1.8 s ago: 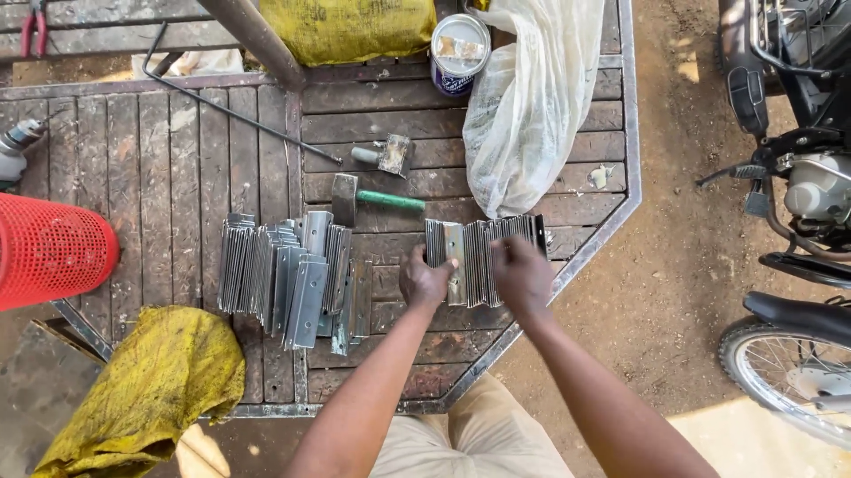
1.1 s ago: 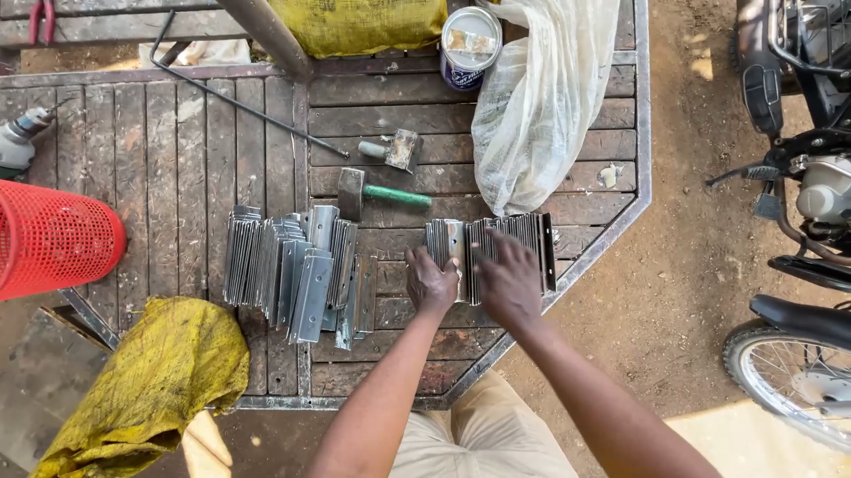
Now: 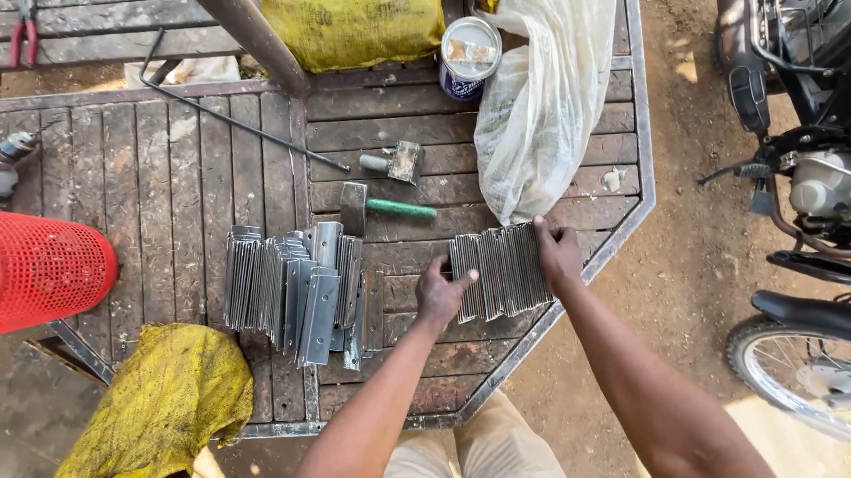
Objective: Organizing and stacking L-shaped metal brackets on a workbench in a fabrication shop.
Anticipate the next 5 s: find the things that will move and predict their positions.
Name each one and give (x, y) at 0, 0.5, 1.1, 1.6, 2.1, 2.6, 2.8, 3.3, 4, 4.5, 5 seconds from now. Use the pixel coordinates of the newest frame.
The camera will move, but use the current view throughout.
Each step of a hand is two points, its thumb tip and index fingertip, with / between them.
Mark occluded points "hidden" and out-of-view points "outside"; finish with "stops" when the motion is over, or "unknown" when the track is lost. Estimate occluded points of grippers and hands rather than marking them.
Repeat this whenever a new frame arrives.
long nested stack of metal brackets: (500, 272) (496, 277) (519, 321) (524, 340) (508, 341) (480, 309) (481, 312) (481, 313) (491, 293) stops
left hand: (478, 278)/(455, 265) (470, 283)/(441, 261) (481, 356)/(468, 332) (501, 374)/(487, 322) (485, 375)/(463, 337) (448, 336)/(424, 311) (452, 337)/(430, 316) (462, 328)/(432, 300) (480, 266)/(446, 287) (476, 265)/(440, 286) (454, 311)/(426, 299)
right hand: (534, 217)/(549, 235) (504, 244)/(527, 239) (527, 354)/(536, 296) (532, 361)/(528, 318) (513, 363)/(508, 320) (471, 341)/(466, 298) (479, 338)/(478, 300) (489, 320)/(498, 295) (502, 296)/(512, 284) (491, 277)/(538, 303) (503, 309)/(542, 307)

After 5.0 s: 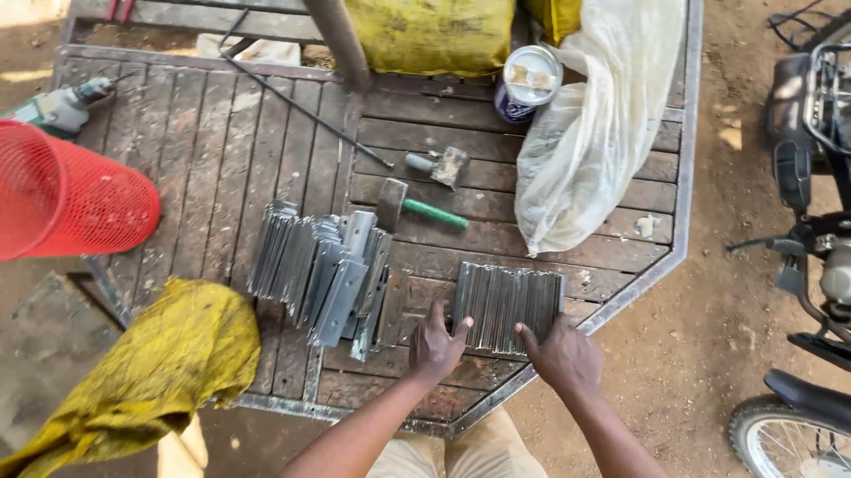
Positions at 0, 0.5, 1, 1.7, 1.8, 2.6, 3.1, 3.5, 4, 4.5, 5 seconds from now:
small bunch of grey metal brackets: (338, 301) (338, 301) (312, 280) (275, 294) (278, 294) (336, 360) (392, 426) (414, 402) (398, 375) (400, 357) (420, 303)
left hand: (471, 318)/(443, 303) (331, 307)/(323, 309) (313, 299)/(286, 288) (270, 323)/(264, 302) (271, 324)/(268, 301) (340, 383)/(348, 341) (390, 427)/(392, 402) (411, 414)/(409, 380) (399, 395)/(394, 362) (407, 369)/(410, 354) (435, 325)/(408, 312)
right hand: (519, 327)/(556, 333) (381, 302)/(384, 299) (311, 281)/(317, 282) (273, 273)/(311, 266) (276, 271)/(315, 265) (347, 356)/(362, 352) (394, 443)/(393, 392) (410, 418)/(416, 373) (397, 399)/(418, 379) (395, 414)/(411, 370) (395, 366)/(425, 333)

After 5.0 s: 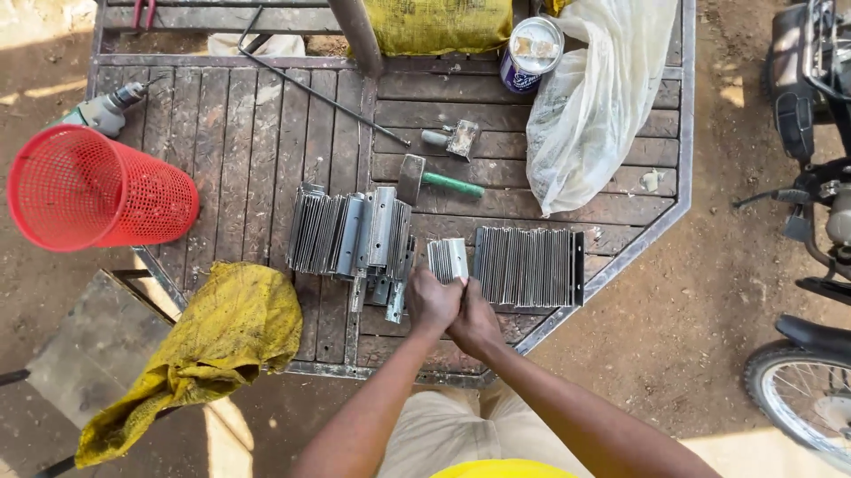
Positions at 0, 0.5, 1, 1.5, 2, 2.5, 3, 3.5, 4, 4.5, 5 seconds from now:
long nested stack of metal brackets: (529, 267) (521, 268) (517, 267) stops
thin bunch of tarnished metal brackets: hidden (401, 285) (401, 285) (401, 285) (401, 285) (401, 285) (415, 287) (397, 321) (414, 320) (419, 338) (422, 321)
left hand: (463, 283)/(436, 274) (465, 260)/(459, 257) (462, 250)/(459, 251) (478, 305)/(450, 276) (445, 274)/(447, 288) (434, 301)/(398, 303) (431, 322)/(418, 310) (410, 353)/(396, 344) (420, 356)/(402, 331) (408, 346)/(411, 315) (441, 336)/(427, 320)
right hand: (431, 318)/(454, 291) (532, 300)/(529, 281) (555, 248)/(574, 260) (524, 248)/(529, 225) (469, 230)/(467, 224) (439, 245)/(438, 240) (421, 276)/(427, 275) (405, 282)/(413, 283) (400, 335)/(410, 317) (423, 352)/(420, 336) (434, 333)/(433, 315)

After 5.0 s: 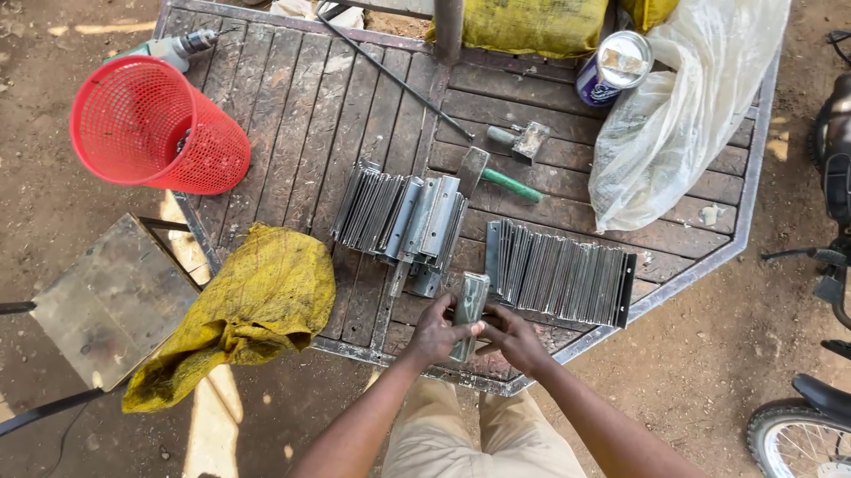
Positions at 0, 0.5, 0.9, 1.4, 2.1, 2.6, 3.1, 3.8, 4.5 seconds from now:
thin bunch of tarnished metal brackets: (468, 313) (493, 249) (502, 254) hidden hidden hidden hidden hidden hidden
small bunch of silver metal brackets: (439, 216) (439, 216) (439, 216) (439, 216) (439, 216) (435, 201) (424, 213) (390, 255) (406, 275)
left hand: (492, 330)/(476, 312) (494, 257)/(489, 252) (492, 257)/(490, 251) (514, 247)/(514, 246) (458, 236)/(452, 230) (433, 236)/(417, 219) (426, 237)/(412, 227) (406, 274)/(398, 246) (419, 308)/(392, 263)
right hand: (479, 327)/(477, 310) (578, 313)/(572, 306) (617, 271)/(626, 277) (630, 277)/(630, 271) (585, 270)/(602, 253) (438, 211)/(465, 210) (431, 226)/(454, 222) (437, 219)/(471, 232) (465, 240)/(487, 232)

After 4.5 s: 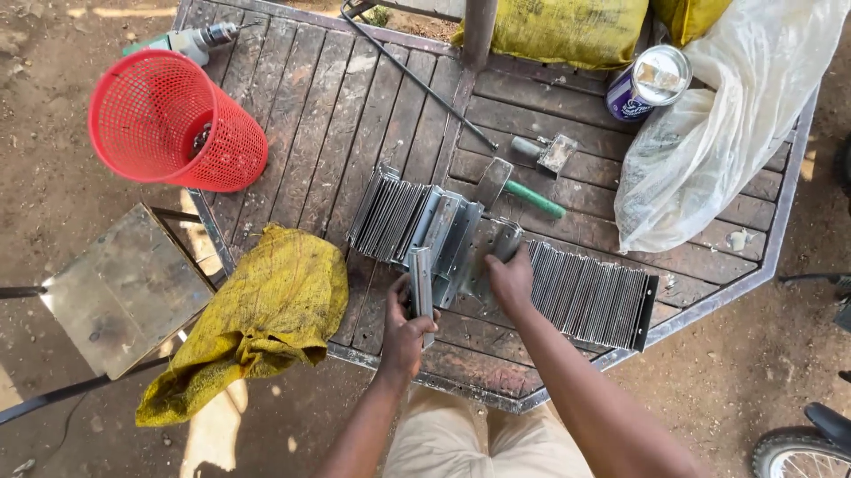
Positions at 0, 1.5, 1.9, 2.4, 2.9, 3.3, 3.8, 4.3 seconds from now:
small bunch of silver metal brackets: (422, 292) (587, 310) (550, 311) (543, 321) (498, 275) (511, 271) hidden hidden
single grey metal bracket: hidden hidden hidden hidden hidden hidden (456, 230) (485, 277)
left hand: (435, 328)/(408, 279) (564, 315)/(577, 288) (563, 324)/(555, 321) (541, 357)/(531, 337) (507, 295)/(475, 261) (508, 287)/(503, 281) (467, 264)/(454, 248) (463, 308)/(472, 299)
right hand: (483, 257)/(506, 249) (584, 322)/(590, 297) (545, 325)/(559, 298) (536, 339)/(565, 308) (533, 347)/(526, 329) (586, 402)/(575, 393) (559, 352)/(555, 342) (478, 300)/(497, 285)

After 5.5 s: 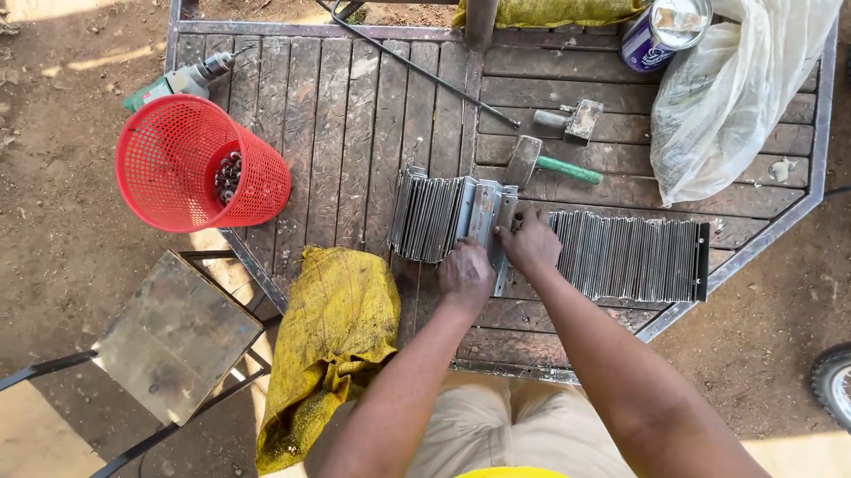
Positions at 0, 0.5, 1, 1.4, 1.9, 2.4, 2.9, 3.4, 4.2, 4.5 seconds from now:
small bunch of steel angle brackets: (503, 226) (512, 223) (517, 229) (511, 226) (507, 231) (501, 241) (509, 281) (565, 342) (535, 356) (507, 330)
left hand: (476, 262)/(467, 250) (481, 265)/(468, 246) (492, 253)/(488, 248) (516, 284)/(500, 266) (513, 280)/(491, 250) (497, 278)/(480, 251) (508, 304)/(507, 285) (560, 323)/(571, 312) (526, 358)/(534, 339) (510, 340)/(497, 324)
right hand: (498, 231)/(519, 223) (523, 223)/(533, 223) (528, 228)/(538, 224) (516, 211)/(534, 200) (506, 223)/(515, 209) (503, 236)/(497, 210) (529, 286)/(522, 250) (564, 305)/(554, 288) (541, 365)/(522, 334) (528, 315)/(510, 281)

